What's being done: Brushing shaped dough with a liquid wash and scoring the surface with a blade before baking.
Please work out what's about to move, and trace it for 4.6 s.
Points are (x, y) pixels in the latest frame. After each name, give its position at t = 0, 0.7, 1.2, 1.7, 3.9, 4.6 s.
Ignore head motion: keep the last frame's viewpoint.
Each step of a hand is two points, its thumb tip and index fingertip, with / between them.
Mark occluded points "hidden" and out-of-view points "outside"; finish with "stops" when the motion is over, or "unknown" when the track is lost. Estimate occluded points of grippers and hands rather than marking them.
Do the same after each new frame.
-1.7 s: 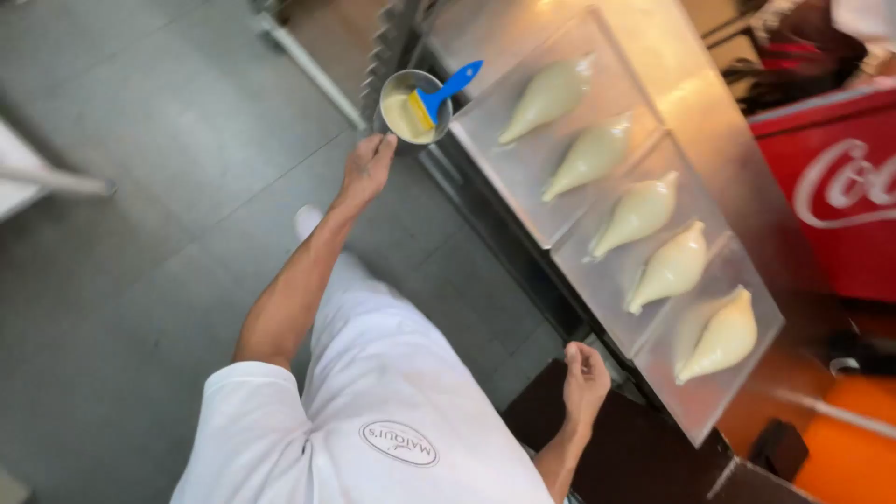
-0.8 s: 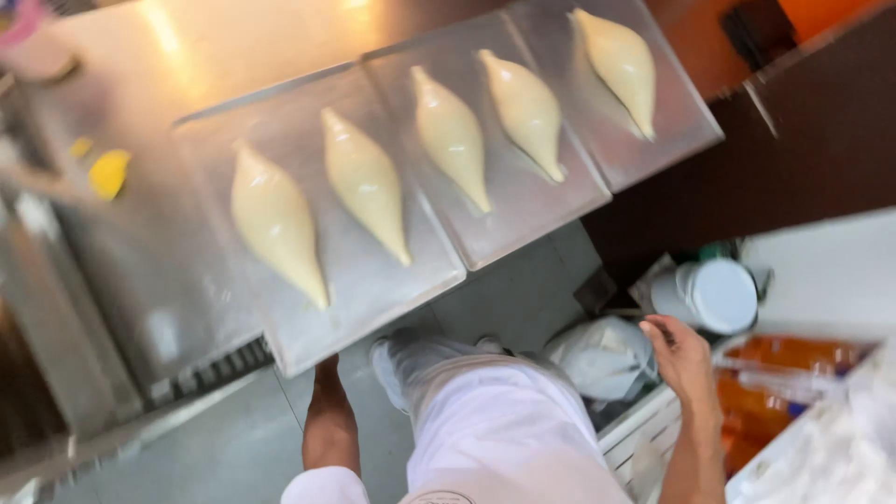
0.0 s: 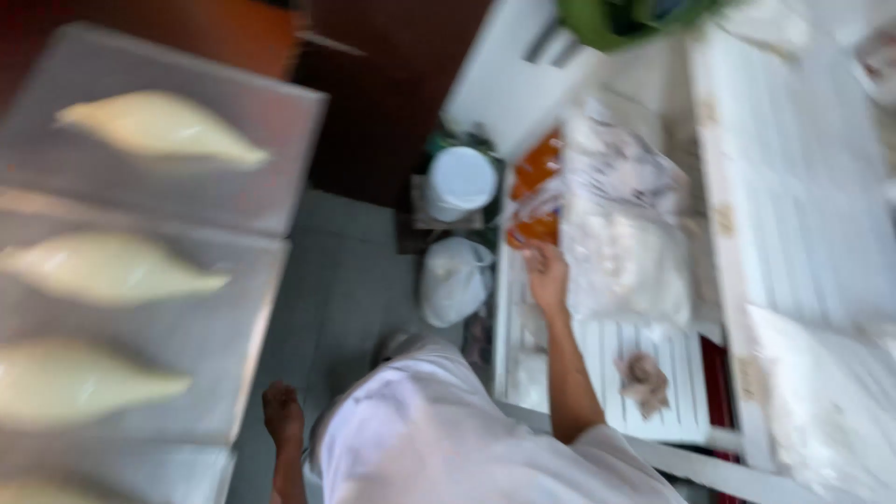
crumpled beige rag: (643, 381) (652, 337) (603, 332) (638, 335) hidden hidden
left hand: (286, 393)/(285, 387) (569, 278)/(565, 276) (618, 318)/(622, 316) (457, 231)/(462, 227) (96, 306)/(88, 299) outside
right hand: (530, 258)/(530, 248) (645, 341)/(647, 337) (608, 338)/(611, 336) (568, 295)/(578, 292) unknown

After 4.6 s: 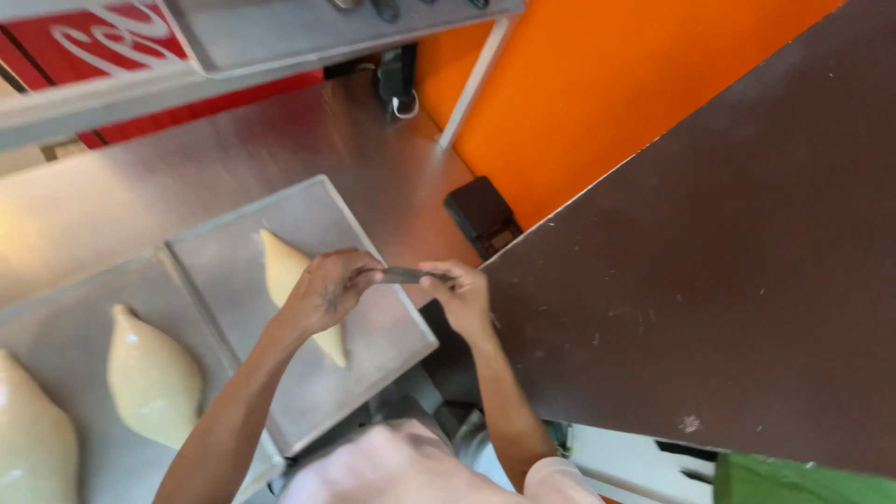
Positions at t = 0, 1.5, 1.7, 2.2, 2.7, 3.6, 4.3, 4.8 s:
thin metal scoring blade: (398, 276) (431, 300) stops
dark slim sharpening tool: (416, 276) (447, 290) (450, 286) (444, 294) (435, 305) (446, 285) (452, 284) (442, 290)
left hand: (381, 276)/(385, 271) (420, 307)/(407, 300) stops
right hand: (422, 281)/(425, 263) (454, 318)/(453, 309) (452, 315)/(452, 308) (454, 320)/(454, 315) (448, 329)/(442, 315) (453, 311)/(448, 302) stops

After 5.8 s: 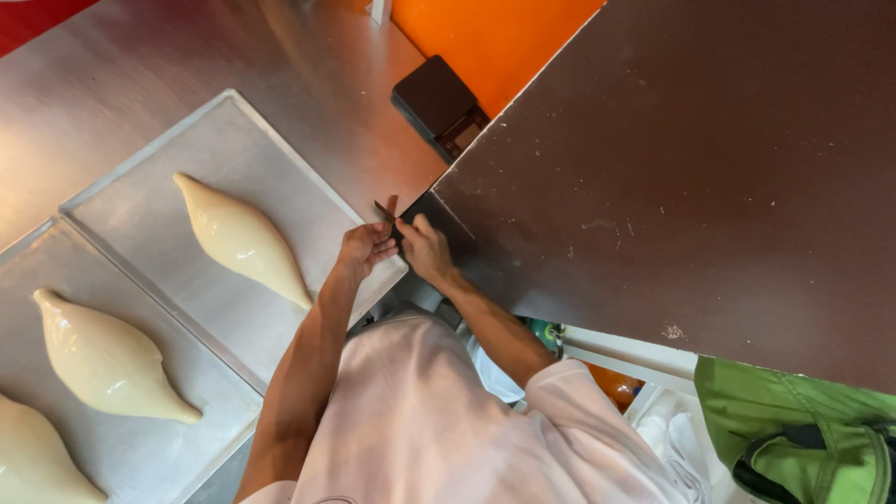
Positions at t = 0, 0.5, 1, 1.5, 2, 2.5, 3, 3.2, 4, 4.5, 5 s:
thin metal scoring blade: (391, 210) (377, 197) (381, 204) (383, 217) (385, 218) (344, 242) (294, 279) (263, 295) (244, 360) outside outside
dark slim sharpening tool: (385, 213) (410, 220) (415, 221) (382, 215) (380, 217) (384, 223) (426, 209) (426, 254) hidden hidden hidden
left hand: (377, 229)/(384, 228) (371, 221)/(364, 218) (378, 232)/(374, 221) (377, 236)/(359, 226) (374, 235)/(363, 223) (331, 268)/(320, 257) (281, 307)/(266, 300) (254, 322)/(238, 316) (250, 390)/(242, 372) (189, 496)/(177, 480) outside
right hand: (406, 236)/(396, 222) (419, 235)/(413, 219) (424, 241)/(419, 226) (400, 236)/(393, 225) (403, 238)/(393, 228) (398, 246)/(393, 233) (424, 235)/(425, 222) (430, 276)/(432, 266) outside (198, 425)/(195, 419) outside

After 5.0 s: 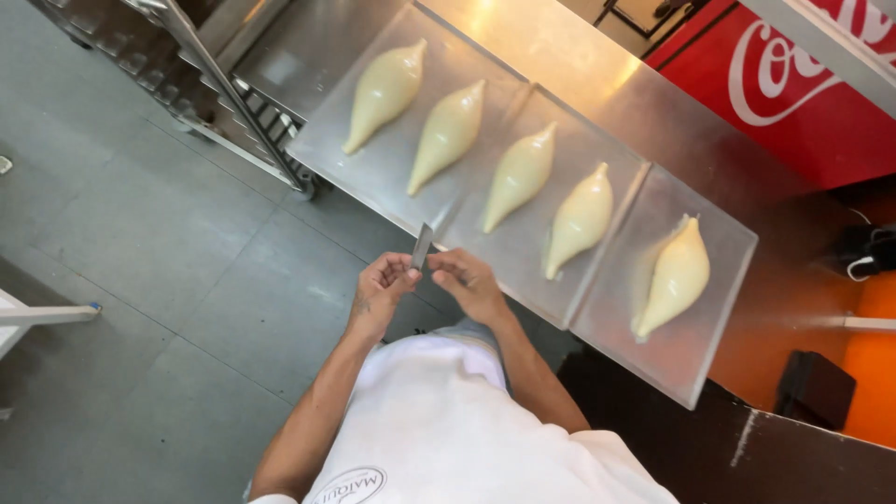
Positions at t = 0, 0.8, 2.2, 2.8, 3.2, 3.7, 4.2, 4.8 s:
thin metal scoring blade: (421, 248) (419, 32) (391, 15) (384, 26) (338, 81) (389, 2) (392, 12) (391, 18)
left hand: (418, 273)/(414, 262) (210, 218)/(207, 218) (168, 189)/(170, 190) (149, 220)/(151, 223) (117, 219)/(120, 219) (179, 189)/(182, 192) (180, 176)/(183, 175) (188, 171)/(189, 172)
right hand: (435, 270)/(434, 257) (399, 46)/(403, 45) (395, 25)/(395, 28) (390, 33)/(385, 42) (338, 92)/(339, 99) (382, 17)/(383, 19) (389, 21)/(389, 24) (387, 26)/(387, 32)

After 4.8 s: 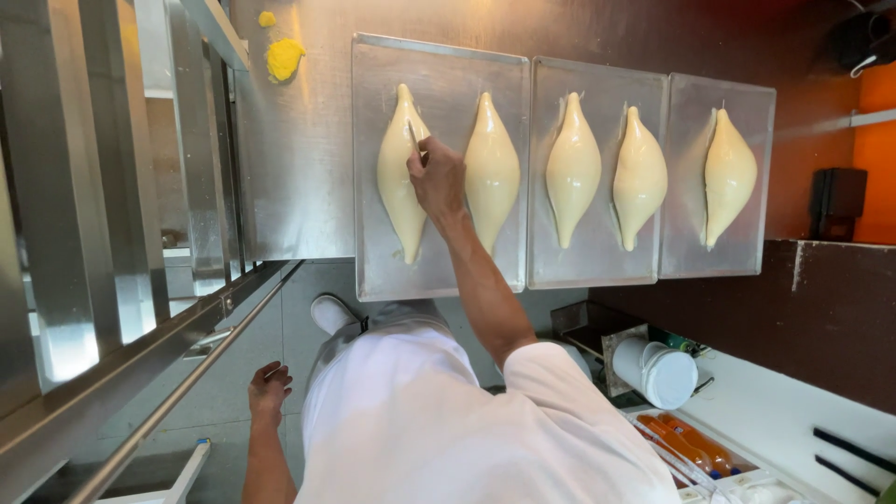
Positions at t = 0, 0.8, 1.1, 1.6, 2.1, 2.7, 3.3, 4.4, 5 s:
thin metal scoring blade: (414, 140) (441, 219) (425, 159) (419, 143) (428, 251) (521, 195) (531, 130) (527, 217) (531, 141)
left hand: (284, 370)/(279, 365) (276, 397)/(273, 391) (286, 371)/(282, 366) (291, 377)/(286, 374) (277, 394)/(273, 390) (315, 368)/(310, 364) (358, 332)/(351, 324) (341, 372)/(336, 367) (361, 346)/(356, 339)
right hand: (417, 154)/(419, 157) (444, 245)/(443, 242) (432, 182)/(428, 176) (422, 163)/(420, 158) (433, 269)/(431, 265) (524, 214)/(521, 209) (536, 143)/(531, 141) (533, 238)/(528, 238) (537, 163)/(531, 158)

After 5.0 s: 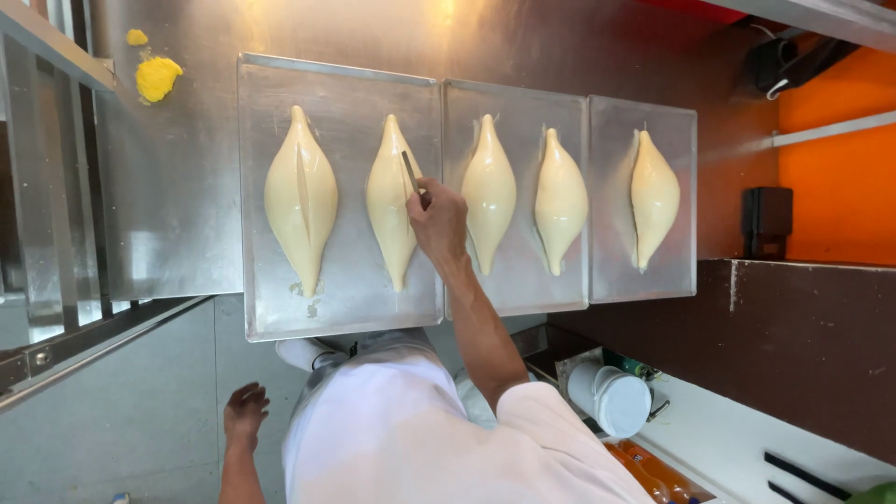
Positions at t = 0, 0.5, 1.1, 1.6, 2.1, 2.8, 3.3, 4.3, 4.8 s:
thin metal scoring blade: (410, 172) (405, 159) (413, 230) (429, 198) (411, 161) (407, 162) (412, 196) (434, 239) (415, 181)
left hand: (261, 395)/(258, 386) (259, 388)/(255, 383) (241, 410)/(241, 400) (236, 415)/(232, 409) (250, 388)/(242, 387) (249, 398)/(242, 395) (253, 407)/(247, 404) (253, 425)/(246, 420) (260, 419)/(253, 416)
right hand: (417, 196)/(413, 189) (412, 177)/(408, 174) (414, 246)/(411, 245) (439, 228)/(441, 231) (414, 179)/(415, 171) (411, 179)/(413, 170) (416, 214)/(417, 206) (436, 263)/(439, 252) (419, 199)/(421, 189)

